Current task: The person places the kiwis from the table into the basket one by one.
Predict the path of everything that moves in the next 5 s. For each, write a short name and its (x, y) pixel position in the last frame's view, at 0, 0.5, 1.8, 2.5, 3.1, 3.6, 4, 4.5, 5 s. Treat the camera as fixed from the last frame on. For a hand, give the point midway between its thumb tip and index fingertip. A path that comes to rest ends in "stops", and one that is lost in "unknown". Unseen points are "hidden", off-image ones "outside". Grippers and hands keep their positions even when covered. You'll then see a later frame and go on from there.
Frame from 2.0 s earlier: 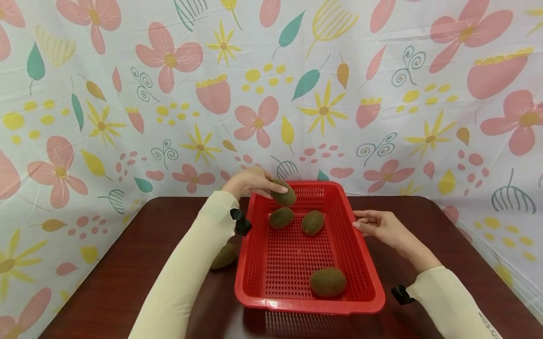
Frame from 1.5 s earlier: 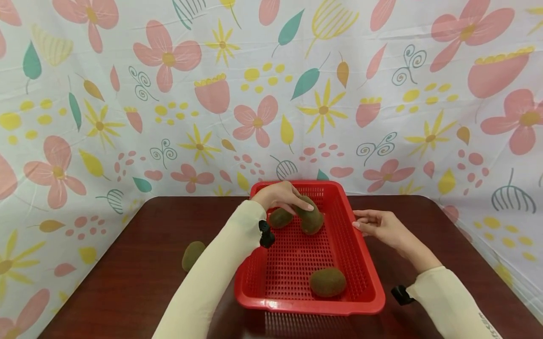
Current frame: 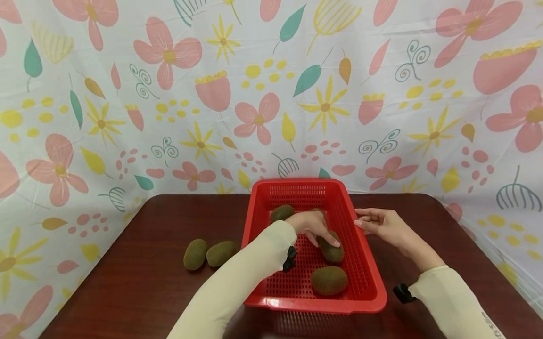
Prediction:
brown kiwi: (331, 248) (329, 247) (316, 247) stops
brown kiwi: (195, 254) (195, 254) (195, 254) (195, 254) (195, 254) (195, 255) (197, 255) (199, 244) (209, 222)
left hand: (345, 238) (340, 233) (296, 196) (230, 208) (206, 238) (205, 248) (207, 250) (208, 239) (216, 214)

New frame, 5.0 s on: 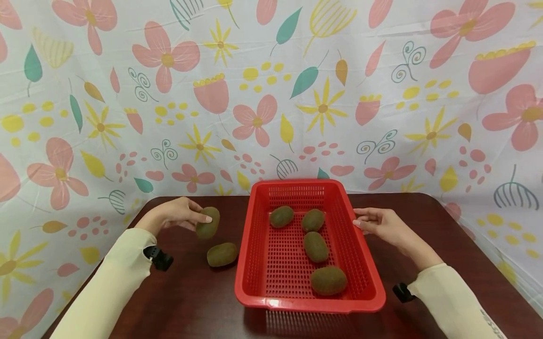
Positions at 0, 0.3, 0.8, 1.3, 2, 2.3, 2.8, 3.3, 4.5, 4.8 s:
brown kiwi: (208, 223) (218, 213) (250, 201) (277, 201) (290, 225) (288, 233) (286, 233) stops
left hand: (216, 216) (227, 206) (261, 195) (288, 198) (304, 216) (304, 224) (300, 226) (295, 219) (234, 227) (233, 241)

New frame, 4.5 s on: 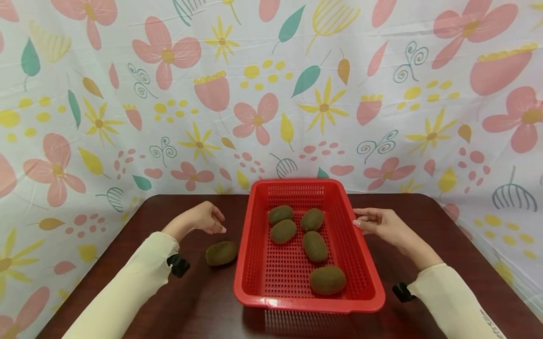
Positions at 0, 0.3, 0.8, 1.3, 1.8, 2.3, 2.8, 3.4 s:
brown kiwi: (221, 253) (221, 253) (222, 257) (222, 258) (217, 242) (224, 218) (264, 214) (291, 231)
left hand: (234, 226) (233, 240) (235, 252) (236, 254) (231, 239) (238, 217) (278, 214) (302, 227)

